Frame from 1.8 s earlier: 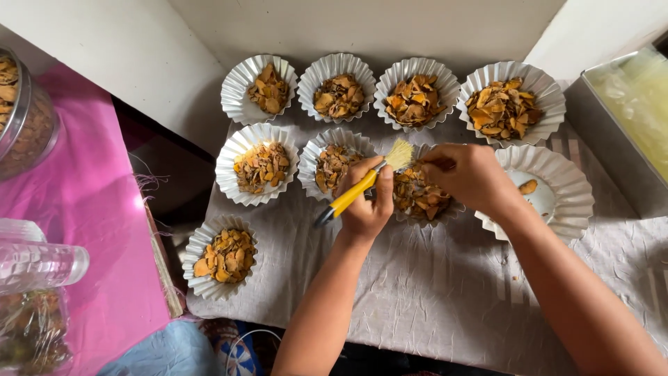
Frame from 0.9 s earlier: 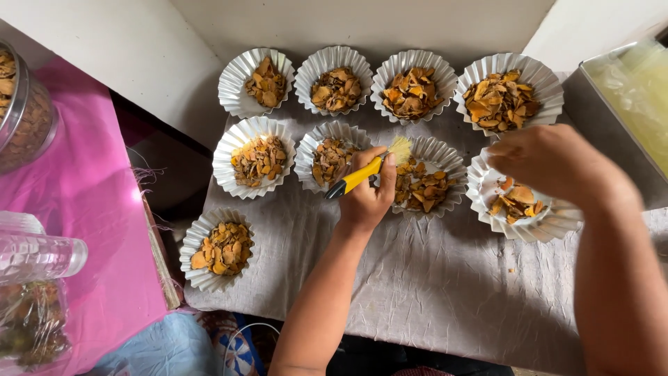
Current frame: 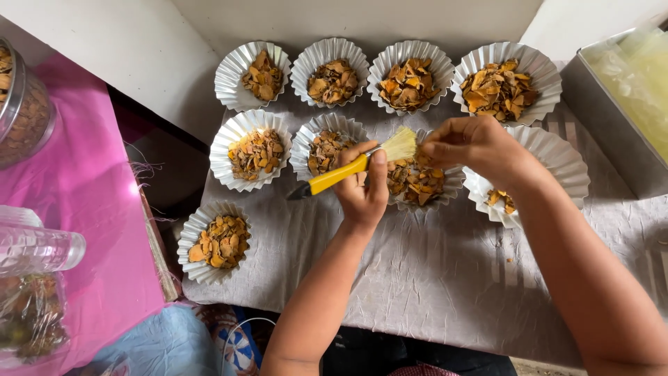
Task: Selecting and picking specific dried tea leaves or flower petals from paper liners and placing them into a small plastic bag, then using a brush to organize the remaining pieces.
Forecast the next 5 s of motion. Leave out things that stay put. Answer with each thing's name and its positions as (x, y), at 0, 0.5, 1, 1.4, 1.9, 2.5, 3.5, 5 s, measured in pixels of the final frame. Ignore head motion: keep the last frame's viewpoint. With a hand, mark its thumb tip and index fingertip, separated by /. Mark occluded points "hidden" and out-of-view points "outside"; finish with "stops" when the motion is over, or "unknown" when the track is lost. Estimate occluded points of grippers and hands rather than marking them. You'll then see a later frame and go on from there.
yellow-handled brush: (350, 168) (350, 161) (358, 161) (365, 163) (359, 162) stops
left hand: (382, 155)/(378, 144) (380, 152)/(378, 145) (387, 152)/(380, 142) (394, 150)/(387, 142) (390, 152)/(387, 142) (391, 151)/(383, 143) (390, 152)/(386, 143) (393, 153)/(391, 145)
right hand: (425, 150)/(424, 152) (459, 133)/(448, 136) (454, 158)/(457, 163) (422, 177)/(425, 175) (420, 161)/(418, 157) (497, 160)/(499, 158) (433, 160)/(424, 157) (421, 149)/(417, 147)

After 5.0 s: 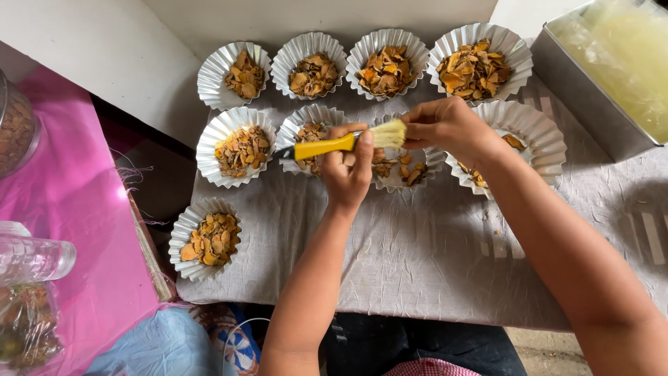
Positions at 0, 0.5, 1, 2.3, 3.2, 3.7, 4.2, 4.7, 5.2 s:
left hand: (370, 135)/(369, 128) (361, 133)/(359, 128) (360, 129)/(354, 123) (377, 136)/(373, 127) (368, 129)/(362, 122) (367, 134)/(362, 127) (360, 134)/(358, 128) (366, 129)/(361, 120) (353, 129)/(345, 117)
right hand: (399, 132)/(396, 130) (450, 126)/(442, 122) (438, 139)/(433, 133) (411, 132)/(403, 134) (400, 177)/(404, 165) (393, 140)/(394, 134) (427, 119)/(417, 115) (411, 165)/(403, 151) (382, 160)/(393, 146)

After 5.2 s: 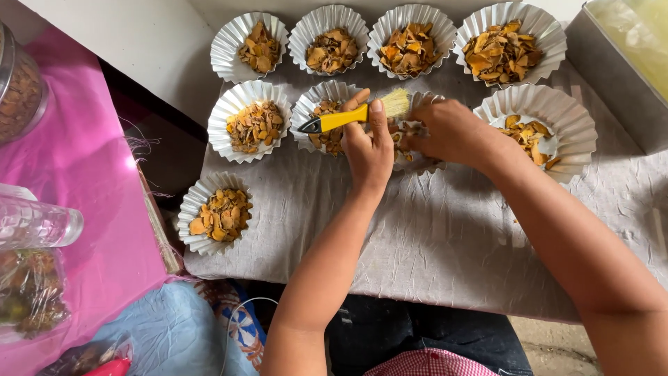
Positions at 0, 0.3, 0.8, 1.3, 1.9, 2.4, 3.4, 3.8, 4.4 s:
yellow-handled brush: (353, 115) (351, 115) (355, 119) (365, 119) (357, 119) (354, 119) (355, 122) (374, 123) (360, 125)
large fluted metal tin: (535, 135) (535, 135) (535, 135) (535, 135) (535, 135) (535, 135) (535, 135) (544, 134) (571, 138)
left hand: (376, 105)/(367, 94) (377, 106)/(368, 93) (384, 109)/(384, 104) (395, 112)/(393, 106) (383, 106)/(383, 99) (379, 107)/(379, 99) (381, 114)/(383, 105) (403, 119)/(402, 108) (382, 118)/(385, 106)
right hand: (401, 142)/(412, 128) (402, 154)/(406, 149) (425, 106)/(425, 102) (527, 122)/(510, 113) (410, 151)/(415, 143) (406, 153)/(406, 148) (529, 116)/(526, 118) (495, 169)/(514, 175) (457, 191)/(450, 147)

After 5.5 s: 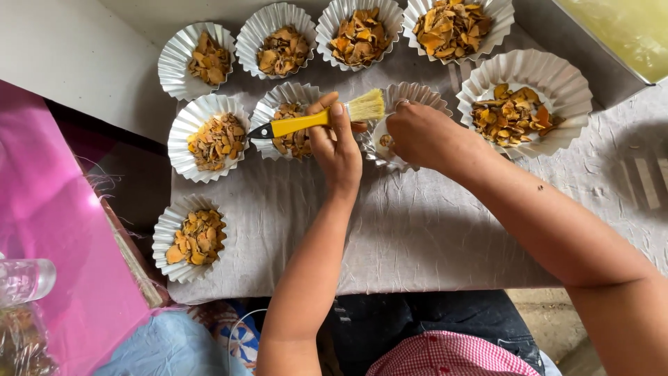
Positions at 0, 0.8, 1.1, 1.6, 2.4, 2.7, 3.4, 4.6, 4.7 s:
yellow-handled brush: (316, 119) (314, 117) (315, 117) (315, 119) (312, 119) (318, 118) (331, 115) (323, 114) (318, 116)
right hand: (400, 153)/(404, 142) (399, 143)/(392, 133) (401, 149)/(398, 140) (378, 156)/(381, 136) (395, 128)/(397, 118) (425, 98)/(417, 91) (409, 146)/(408, 135) (380, 139)/(381, 137) (379, 134)/(380, 130)

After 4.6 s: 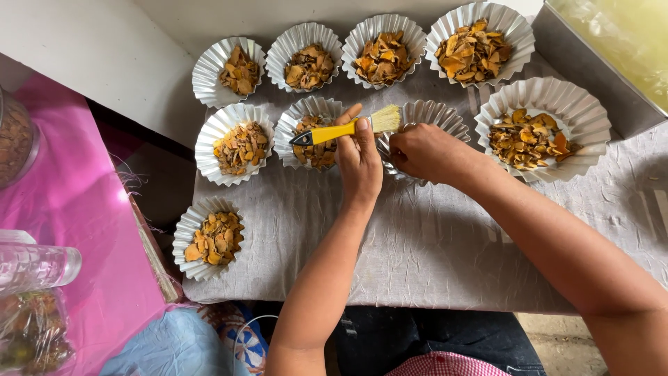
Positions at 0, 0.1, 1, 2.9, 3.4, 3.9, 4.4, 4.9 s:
yellow-handled brush: (344, 129) (339, 131) (296, 137) (342, 145) (332, 142) stops
fluted metal tin of dried slices: hidden hidden hidden outside outside (628, 230) (372, 263) (293, 229)
left hand: (362, 124)/(360, 109) (361, 126)/(359, 111) (307, 121)/(300, 103) (315, 137)/(317, 102) (428, 209)/(437, 194) (476, 282)/(490, 268) (364, 309)/(369, 304) (301, 278)/(302, 264)
right hand: (397, 156)/(397, 154) (396, 152)/(398, 148) (484, 119)/(469, 118) unknown

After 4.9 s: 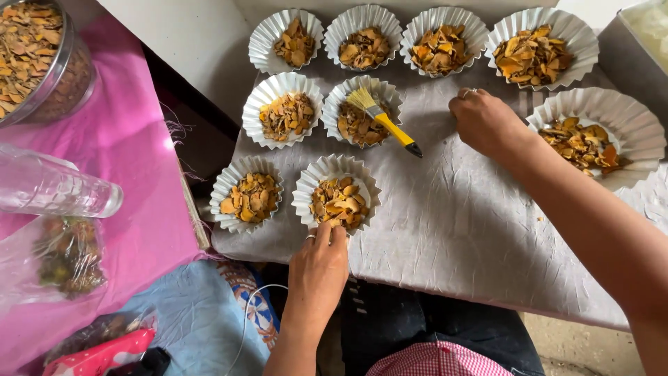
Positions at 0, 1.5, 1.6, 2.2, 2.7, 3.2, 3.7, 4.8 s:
large fluted metal tin: (595, 140) (594, 138) (593, 137) (507, 142) (493, 125) (486, 120) stops
fluted metal tin of dried slices: (336, 196) (317, 186) stops
small clear plastic bag: hidden hidden hidden hidden hidden (594, 114) (614, 127) (543, 162)
left hand: (333, 246)/(336, 232) (373, 165)/(375, 135) (370, 160)/(370, 135) (487, 212)/(489, 196) (465, 164)/(467, 170) (518, 145)/(579, 136) (572, 187)/(583, 153) (540, 176)/(547, 165)
right hand: (470, 112)/(465, 122) (558, 202)/(574, 170) (563, 198)/(572, 174) (593, 150)/(603, 111) outside outside (523, 212)/outside (509, 205)/(562, 106)

